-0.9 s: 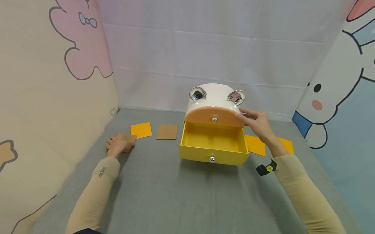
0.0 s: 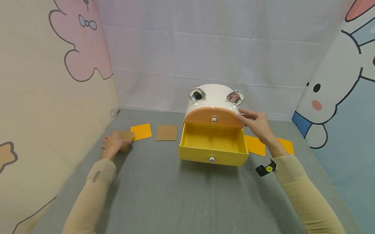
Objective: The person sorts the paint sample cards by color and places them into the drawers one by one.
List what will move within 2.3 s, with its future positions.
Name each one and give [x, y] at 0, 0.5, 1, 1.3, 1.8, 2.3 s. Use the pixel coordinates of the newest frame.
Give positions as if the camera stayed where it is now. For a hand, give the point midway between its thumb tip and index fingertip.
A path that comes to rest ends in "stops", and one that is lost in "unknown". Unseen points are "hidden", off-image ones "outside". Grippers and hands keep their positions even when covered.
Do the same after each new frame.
brown paint sample card: [125, 138] [135, 124] [157, 119] [164, 122] [180, 127] [198, 132]
left hand: [123, 138] [132, 125] [153, 120] [161, 122] [177, 129] [194, 135]

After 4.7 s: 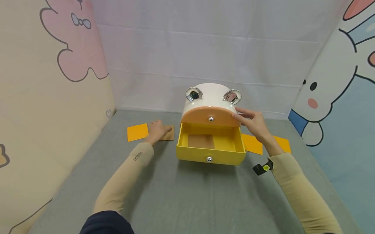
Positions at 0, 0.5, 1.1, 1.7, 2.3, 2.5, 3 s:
brown paint sample card: [166, 133] [167, 131] [165, 128] [160, 119] [164, 120] [167, 122] [176, 127]
left hand: [165, 127] [166, 130] [161, 126] [157, 118] [162, 118] [166, 120] [175, 129]

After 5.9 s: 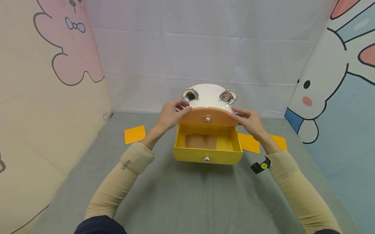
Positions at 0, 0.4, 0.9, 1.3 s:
right hand: [229, 112] [240, 115] [266, 145] [279, 165]

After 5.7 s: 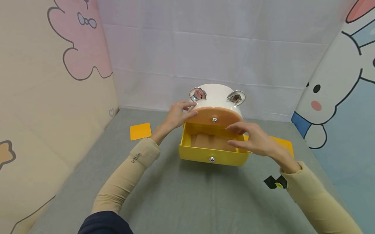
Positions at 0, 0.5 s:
right hand: [226, 139] [206, 170]

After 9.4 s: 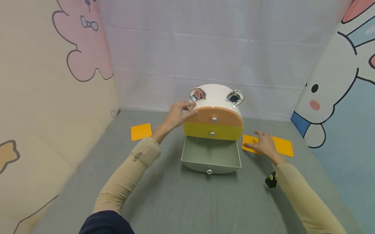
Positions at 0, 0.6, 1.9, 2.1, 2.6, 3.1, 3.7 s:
orange-yellow paint sample card: [253, 145] [252, 144] [252, 147] [252, 147] [252, 148] [255, 147] [245, 153]
right hand: [249, 138] [248, 142] [247, 146] [247, 146] [247, 144] [251, 144] [240, 153]

